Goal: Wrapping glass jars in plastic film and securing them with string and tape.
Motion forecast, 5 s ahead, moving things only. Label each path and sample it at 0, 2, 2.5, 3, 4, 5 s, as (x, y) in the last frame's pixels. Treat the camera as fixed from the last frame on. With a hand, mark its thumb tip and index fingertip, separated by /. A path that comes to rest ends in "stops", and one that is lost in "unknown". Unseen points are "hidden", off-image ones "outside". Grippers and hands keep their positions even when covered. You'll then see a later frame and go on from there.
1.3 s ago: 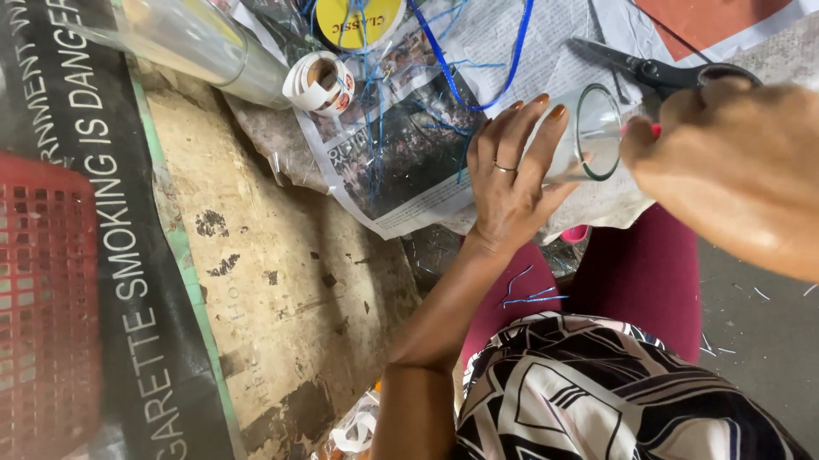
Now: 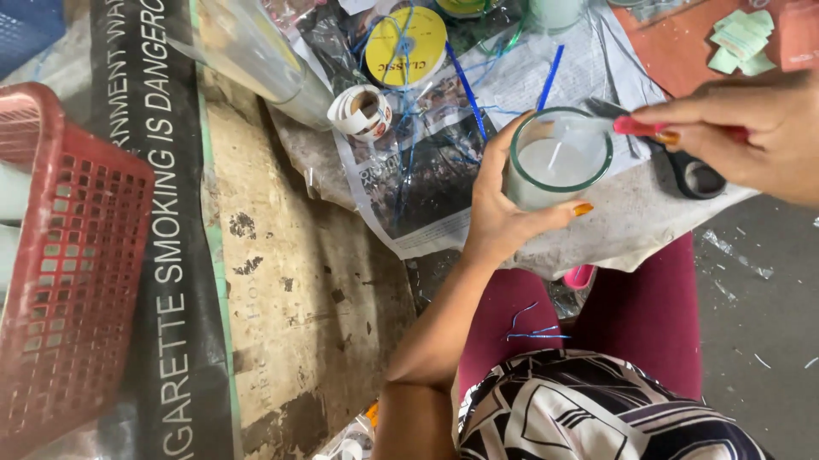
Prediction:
glass jar with white candle: (558, 158) (347, 279) (345, 358) (364, 300) (374, 276) (377, 265)
pink-handled knife: (627, 125) hidden hidden (454, 260) (397, 259) (401, 244)
left hand: (578, 207)/(530, 118) (388, 289)/(311, 265) (371, 353)/(332, 353) (336, 291)/(341, 286) (391, 280)/(348, 268) (388, 257)/(343, 261)

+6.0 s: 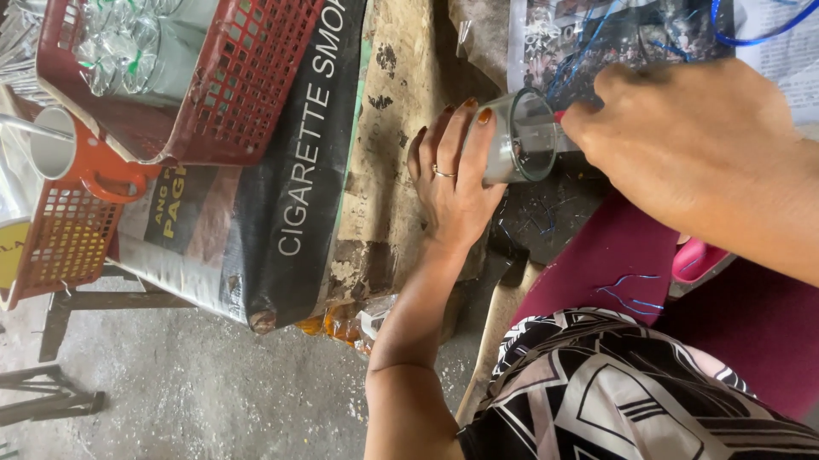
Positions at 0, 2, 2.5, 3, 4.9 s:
glass jar with white candle: (512, 138) (475, 153) (448, 200) (443, 183) (621, 52)
pink-handled knife: (558, 118) (660, 95) (615, 119) (527, 166) outside
left hand: (510, 146)/(480, 117) (462, 138)/(459, 146) (500, 203)/(475, 220) (476, 178)/(460, 188) (640, 124)/(580, 13)
right hand: (633, 150)/(606, 129) (699, 111)/(661, 102) unknown

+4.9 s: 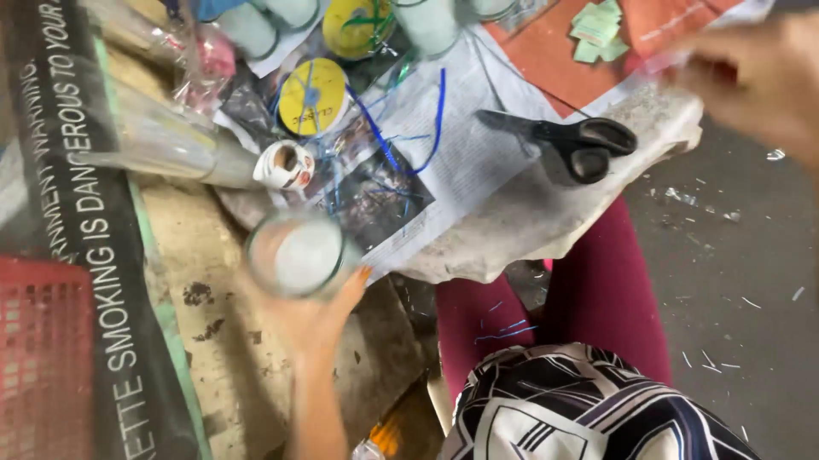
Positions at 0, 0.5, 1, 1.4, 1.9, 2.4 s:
glass jar with white candle: (299, 256) (456, 123) (449, 116) stops
pink-handled knife: (650, 64) (632, 30) outside stops
small pale green label: hidden hidden hidden (596, 15) (496, 156) (530, 168)
left hand: (365, 267)/(267, 237) (498, 161)/(428, 96) (441, 185)/(395, 132) (404, 209)/(358, 169) (472, 173)/(477, 166) (452, 179)/(436, 174)
right hand: (672, 79)/(646, 60) outside (626, 36)/(628, 31) (612, 42)/(624, 29) (505, 179)/(501, 167) (561, 158)/(554, 155)

